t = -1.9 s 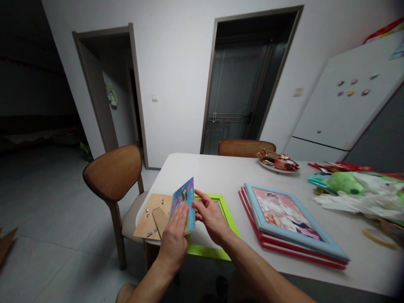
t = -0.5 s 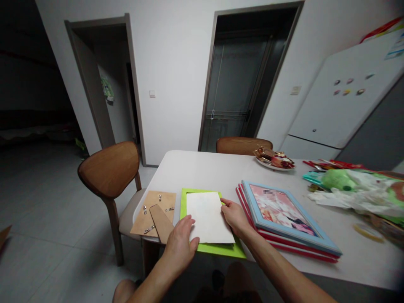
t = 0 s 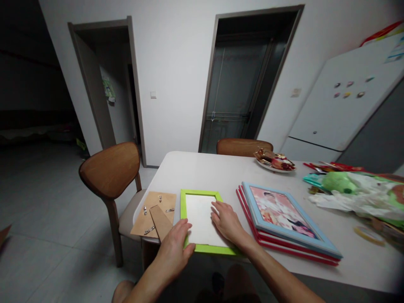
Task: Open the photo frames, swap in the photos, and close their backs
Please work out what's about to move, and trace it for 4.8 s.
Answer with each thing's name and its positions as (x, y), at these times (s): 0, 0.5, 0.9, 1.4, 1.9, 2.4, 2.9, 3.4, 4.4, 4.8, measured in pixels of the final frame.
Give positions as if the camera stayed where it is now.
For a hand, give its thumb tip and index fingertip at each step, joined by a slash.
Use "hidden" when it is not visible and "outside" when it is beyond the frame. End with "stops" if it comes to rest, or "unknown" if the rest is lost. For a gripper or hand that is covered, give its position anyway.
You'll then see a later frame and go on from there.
green photo frame: (208, 221) (208, 221) (208, 221) (206, 219) (204, 220) (204, 219) (204, 220) (202, 221) (204, 225) (219, 203)
brown backing board with stand: (156, 215) (155, 216) (194, 217) (205, 217) (204, 219) (203, 218) (203, 218) (202, 219) (203, 224) (216, 198)
left hand: (188, 245)/(191, 226) (142, 238)/(144, 221) (182, 238)/(184, 220) (202, 247)/(203, 239) (198, 253)/(200, 238) (196, 253)/(198, 234) (194, 254)/(197, 234) (194, 256)/(195, 231) (196, 268)/(205, 246) (215, 231)/(214, 222)
right hand: (213, 214)/(211, 204) (159, 243)/(159, 223) (211, 237)/(202, 223) (221, 236)/(214, 225) (218, 217)/(215, 213) (210, 239)/(201, 234) (200, 228)/(193, 221) (193, 214)/(188, 214) (212, 197)/(209, 199) (216, 218)/(203, 216)

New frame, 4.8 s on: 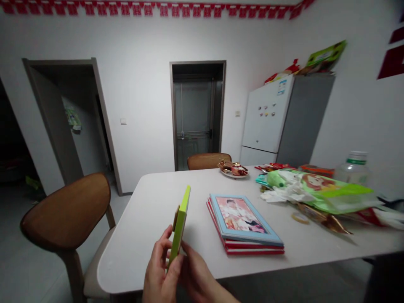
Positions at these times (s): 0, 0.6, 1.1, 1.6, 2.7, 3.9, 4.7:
green photo frame: (181, 226) (242, 208) (227, 211) (176, 196) (170, 195) (170, 218) (185, 267)
photo of woman in yellow dress: hidden (241, 206) (226, 210) (176, 195) (168, 193) (171, 216) hidden
brown backing board with stand: (176, 221) hidden hidden hidden hidden hidden (185, 264)
light blue photo frame: (241, 216) (241, 216) (232, 235) (177, 211) (159, 208) stops
red photo frame: (246, 244) (246, 244) (232, 242) (177, 217) stops
red photo frame: (247, 252) (247, 252) (233, 248) (178, 222) stops
left hand: (179, 256)/(178, 247) (230, 219)/(225, 207) (216, 244)/(206, 217) (163, 222)/(159, 204) (171, 190)/(167, 183) (168, 229)/(166, 221) (213, 297)/(212, 273)
right hand: (184, 240)/(173, 243) (258, 207)/(252, 200) (247, 222)/(239, 218) (191, 200)/(188, 197) (179, 190)/(174, 186) (174, 238)/(172, 220) (202, 254)/(197, 237)

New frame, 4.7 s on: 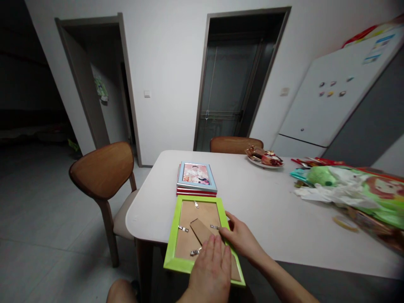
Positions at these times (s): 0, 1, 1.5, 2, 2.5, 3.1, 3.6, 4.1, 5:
green photo frame: (201, 234) (201, 228) (201, 228) (200, 230) (200, 227) (200, 227) (199, 227) (204, 231) (208, 227)
brown backing board with stand: (201, 231) (201, 226) (199, 226) (198, 228) (199, 226) (199, 226) (198, 226) (191, 221) (148, 220)
left hand: (228, 264)/(228, 246) (188, 273)/(188, 257) (186, 272)/(188, 257) (186, 272)/(188, 257) (185, 268)/(187, 258) (186, 268)/(186, 259) (184, 270)/(185, 258) (179, 231)/(175, 215) (190, 245)/(189, 220)
right hand: (220, 228)/(215, 213) (217, 217)/(215, 213) (194, 202)/(193, 202) (188, 216)/(186, 212) (185, 228)/(180, 227) (197, 247)/(192, 244) (201, 244)/(196, 230) (199, 232)/(194, 221) (226, 219)/(228, 202)

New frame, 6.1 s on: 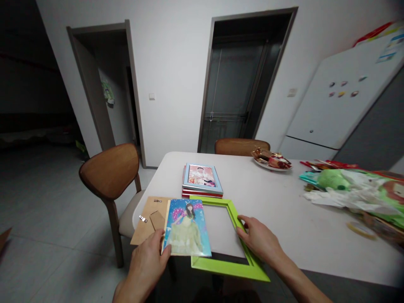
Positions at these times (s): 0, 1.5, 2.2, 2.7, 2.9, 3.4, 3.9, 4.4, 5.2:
photo of woman in yellow dress: (187, 227) (220, 229) (216, 229) (215, 225) (217, 230) (217, 230) hidden hidden hidden
brown backing board with stand: (152, 220) (152, 220) (152, 220) (158, 220) (159, 219) (204, 228) (218, 229) stops
left hand: (166, 244)/(166, 233) (208, 267)/(210, 242) (207, 264)/(212, 247) (157, 254)/(162, 228) (147, 243)/(149, 225) (193, 255)/(196, 237) (214, 271)/(213, 253) (212, 274)/(209, 255) (211, 272)/(210, 253)
right hand: (240, 225)/(239, 217) (231, 217)/(223, 210) (227, 215)/(227, 215) (199, 222)/(196, 214) (162, 245)/(165, 227) (226, 251)/(215, 237) (229, 247)/(223, 240) (236, 227)/(227, 224) (225, 261)/(214, 252)

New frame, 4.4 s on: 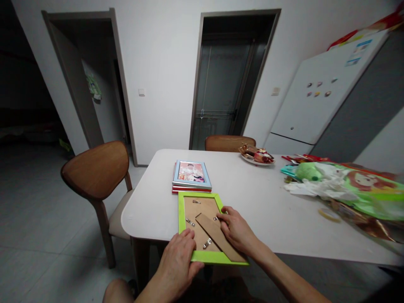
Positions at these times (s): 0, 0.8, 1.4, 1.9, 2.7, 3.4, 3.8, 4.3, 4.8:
green photo frame: (206, 225) (205, 224) (203, 225) (202, 226) (214, 219) (260, 209) (253, 205) stops
photo of woman in yellow dress: hidden hidden hidden hidden hidden (262, 207) (253, 204) (250, 206) (250, 206)
brown backing board with stand: (205, 223) (205, 222) (203, 222) (202, 225) (212, 217) hidden hidden hidden hidden
light blue photo frame: (191, 173) (191, 173) (191, 173) (191, 173) (191, 173) (191, 173) (191, 173) (192, 172) (212, 183)
left hand: (200, 266)/(198, 248) (199, 264)/(198, 247) (196, 266)/(197, 247) (195, 270)/(194, 241) (218, 260)/(224, 245) (242, 228)/(240, 212) (232, 226)/(231, 212) (194, 202)/(193, 189) (208, 198)/(204, 186)
right hand: (223, 220)/(215, 217) (211, 253)/(201, 246) (193, 226)/(186, 225) (195, 199)/(197, 201) (230, 219)/(225, 217) (275, 206)/(274, 202) (260, 198)/(260, 193) (203, 180)/(207, 184) unknown

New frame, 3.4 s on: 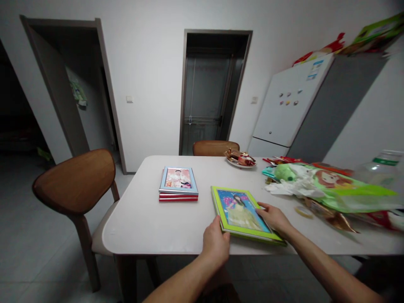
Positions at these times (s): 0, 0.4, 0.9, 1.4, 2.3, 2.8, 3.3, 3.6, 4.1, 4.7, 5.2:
photo of woman in yellow dress: (241, 211) (234, 208) (226, 212) stops
light blue photo frame: (179, 179) (179, 179) (179, 179) (195, 190) (179, 235) stops
left hand: (227, 233)/(225, 217) (217, 232)/(217, 218) (181, 210)/(179, 197) (192, 206)/(189, 193) (157, 237)/(156, 219) (155, 245)/(152, 223) (155, 245)/(152, 224) stops
right hand: (257, 208)/(257, 204) (244, 201)/(244, 196) (190, 186)/(195, 190) unknown

